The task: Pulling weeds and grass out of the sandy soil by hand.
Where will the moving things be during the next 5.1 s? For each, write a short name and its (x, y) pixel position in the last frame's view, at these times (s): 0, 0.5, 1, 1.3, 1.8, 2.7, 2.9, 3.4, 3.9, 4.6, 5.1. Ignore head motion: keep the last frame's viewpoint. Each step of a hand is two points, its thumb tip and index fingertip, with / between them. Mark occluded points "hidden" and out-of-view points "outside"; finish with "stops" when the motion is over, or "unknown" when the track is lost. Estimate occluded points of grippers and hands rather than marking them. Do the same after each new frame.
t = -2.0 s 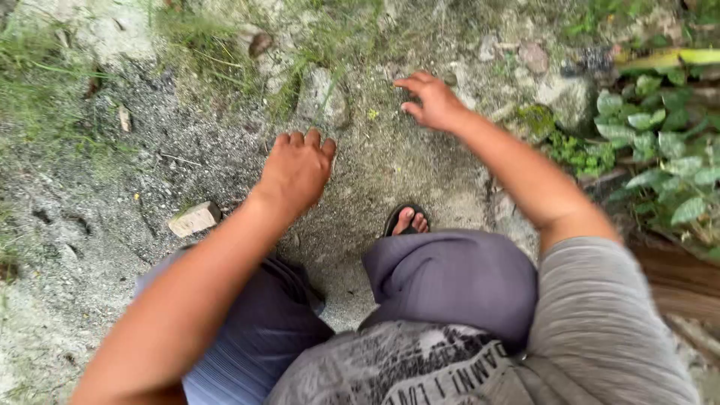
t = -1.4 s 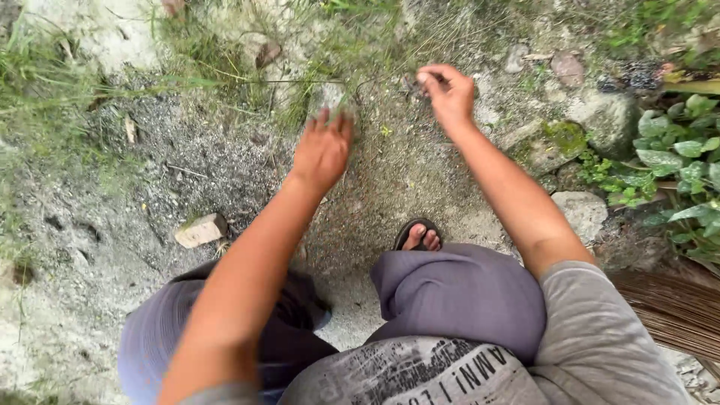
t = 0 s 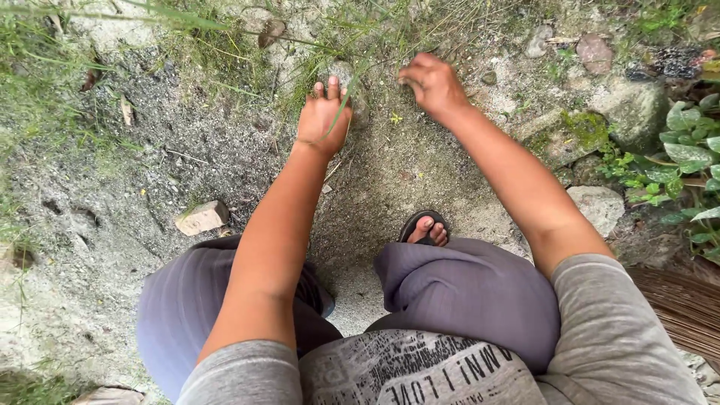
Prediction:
small yellow-green weed tuft: (396, 118) (387, 120) (394, 97) (410, 97) (371, 94) (439, 38) (457, 24) (442, 38) (427, 137) (420, 123) (420, 123)
right hand: (404, 81)/(397, 78) (388, 117)/(385, 115) (394, 107)/(391, 101) (405, 94)/(398, 96) (373, 96)/(367, 85) (484, 21)/(483, 24) (451, 32)/(450, 27) (447, 29)/(446, 29) (426, 140)/(425, 131) (406, 50)/(415, 39) (445, 18)/(446, 24)

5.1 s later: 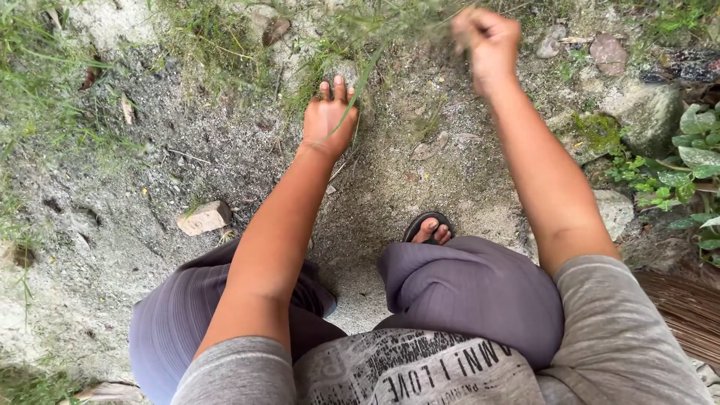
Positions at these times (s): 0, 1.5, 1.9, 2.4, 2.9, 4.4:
large grass clump with roots: hidden outside (462, 7) outside (499, 3) (387, 189)
left hand: (341, 109)/(346, 90) (345, 109)/(349, 92) (345, 104)/(346, 95) (344, 107)/(343, 98) (344, 104)/(342, 93) (346, 111)/(348, 112)
right hand: (454, 23)/(455, 29) (433, 0)/outside (452, 30)/(453, 35) outside (462, 40)/(467, 42) (524, 11)/outside

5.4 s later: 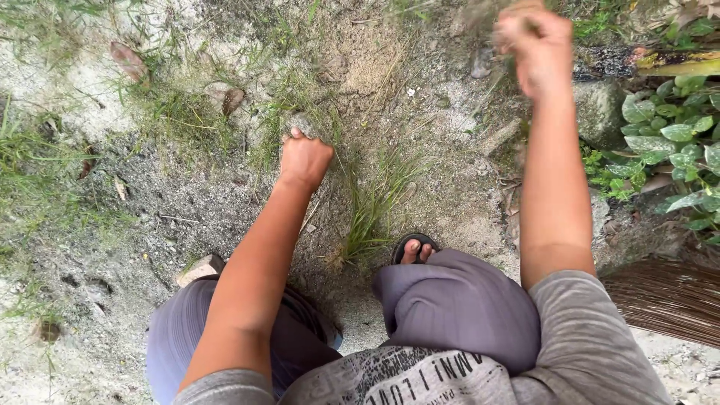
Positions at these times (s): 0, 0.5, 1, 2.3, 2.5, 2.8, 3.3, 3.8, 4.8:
bunch of thin wispy grass: (493, 23) (485, 29) (477, 36) (489, 20) (469, 28) (414, 32) (444, 33) (527, 32) (482, 51)

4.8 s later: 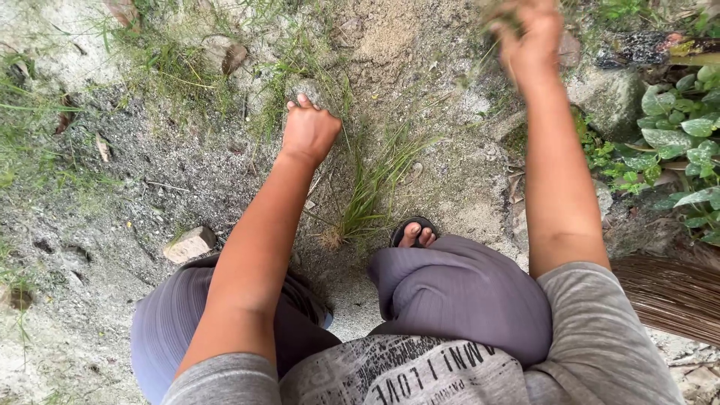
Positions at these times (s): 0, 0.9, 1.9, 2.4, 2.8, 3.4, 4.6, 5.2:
bunch of thin wispy grass: (503, 25) (401, 159) stops
handful of green weeds: hidden hidden hidden (321, 17) (318, 18) (315, 18) (309, 31) outside
left hand: (317, 122)/(314, 123) (318, 122)/(317, 124) (323, 123)/(320, 119) (321, 120)/(316, 115) (320, 120)/(317, 119) (324, 120)/(321, 116) (318, 118)/(312, 102) (315, 120)/(313, 106)
right hand: (499, 22)/(495, 15) (402, 145)/(391, 145) unknown

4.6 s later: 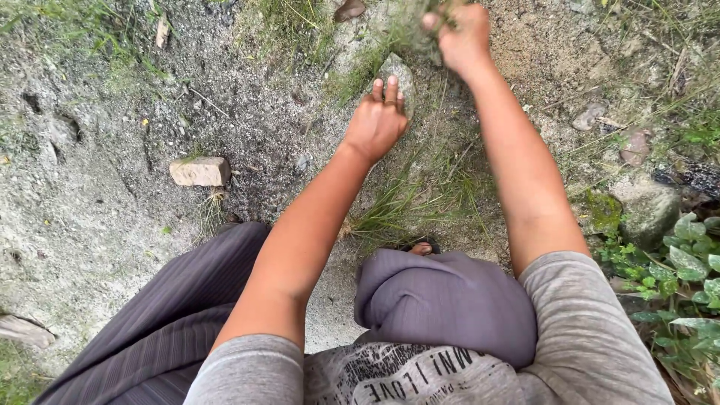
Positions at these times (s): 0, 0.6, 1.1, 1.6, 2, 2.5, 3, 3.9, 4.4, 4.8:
handful of green weeds: (430, 29) (491, 17) (410, 51) (467, 32) (412, 46) (437, 27) (503, 19) (448, 173) stops
left hand: (393, 112)/(393, 94) (389, 112)/(392, 98) (392, 113)/(393, 100) (392, 115)/(397, 99) (388, 128)/(392, 110) (384, 132)/(389, 120) (387, 139)/(395, 124) (415, 164)/(423, 154) (402, 168)/(417, 149) (414, 128)/(427, 112)
right hand: (428, 21)/(425, 14) (479, 9)/(479, 6) (426, 53)/(411, 44) (453, 19)/(456, 10) (391, 73)/(404, 23) (438, 39)/(439, 18) outside (485, 92)/(487, 65) (465, 75)/(459, 73) (482, 154)/(470, 153)

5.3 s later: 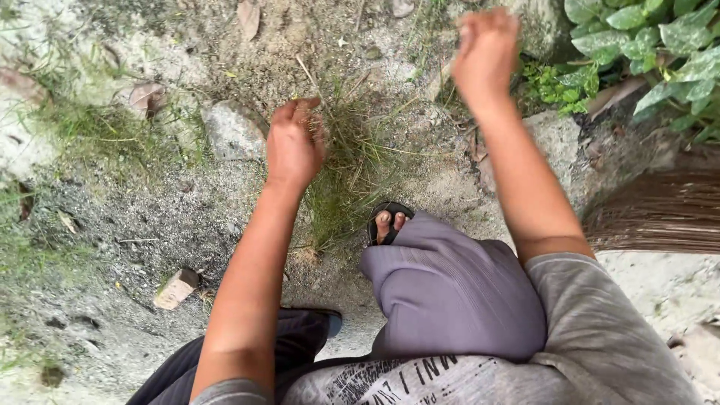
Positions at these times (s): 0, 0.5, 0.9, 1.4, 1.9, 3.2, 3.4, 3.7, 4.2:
left hand: (313, 130)/(317, 101) (276, 127)/(289, 95) (299, 94)/(310, 70) (279, 121)/(282, 98) (272, 128)/(277, 122) (347, 97)/(334, 64) (349, 97)/(333, 65) (348, 103)/(332, 66) (326, 99)/(335, 72)
right hand: (473, 29)/(465, 25) (424, 29)/(427, 24) (350, 146)/(347, 151) (453, 5)/(464, 5) outside unknown

